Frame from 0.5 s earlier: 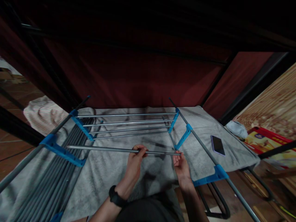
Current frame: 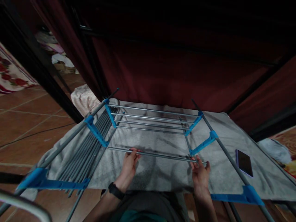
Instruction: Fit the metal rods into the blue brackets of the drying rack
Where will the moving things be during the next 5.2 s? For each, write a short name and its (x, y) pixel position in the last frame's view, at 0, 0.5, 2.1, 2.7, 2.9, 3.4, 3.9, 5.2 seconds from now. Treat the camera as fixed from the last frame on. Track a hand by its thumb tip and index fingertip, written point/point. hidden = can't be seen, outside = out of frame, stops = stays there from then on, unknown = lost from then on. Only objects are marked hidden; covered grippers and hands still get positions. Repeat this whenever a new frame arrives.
gray metal rod: (156, 155) (147, 156) (143, 154) (138, 150) (129, 144) (122, 119) (164, 109) (140, 150)
left hand: (136, 150)/(134, 151) (113, 153)/(110, 153) (123, 150)/(120, 153) (141, 148)/(138, 148) (146, 147)/(143, 146) (153, 149)/(153, 148) (139, 148)/(140, 146) (124, 155)/(126, 154)
right hand: (199, 159)/(204, 160) (192, 160)/(195, 158) (191, 155)/(192, 155) (191, 162)/(194, 162) (185, 161)/(187, 160) (163, 159)/(160, 162) (165, 155)/(165, 155) (177, 143)/(177, 143)

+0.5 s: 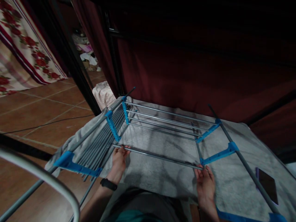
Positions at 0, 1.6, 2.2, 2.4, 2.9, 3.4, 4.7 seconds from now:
gray metal rod: (156, 156) (152, 153) (149, 148) (141, 141) (137, 116) (179, 112) (150, 149)
left hand: (125, 147)/(123, 147) (135, 146)/(131, 149) (153, 147)/(149, 146) (158, 147)/(154, 145) (165, 150)/(164, 149) (151, 147)/(151, 145) (134, 151)/(136, 150)
right hand: (203, 169)/(207, 168) (203, 164)/(204, 164) (202, 171)/(205, 172) (196, 168)/(197, 169) (172, 162)/(168, 164) (175, 158)/(174, 158) (189, 148)/(188, 149)

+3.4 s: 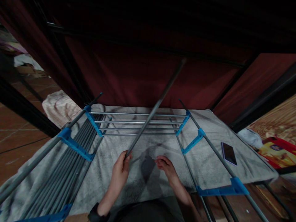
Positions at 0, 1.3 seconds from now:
gray metal rod: (154, 112) (132, 158)
left hand: (130, 157)/(131, 154) (114, 167)/(116, 164)
right hand: (158, 159)/(158, 159) (169, 145)/(169, 145)

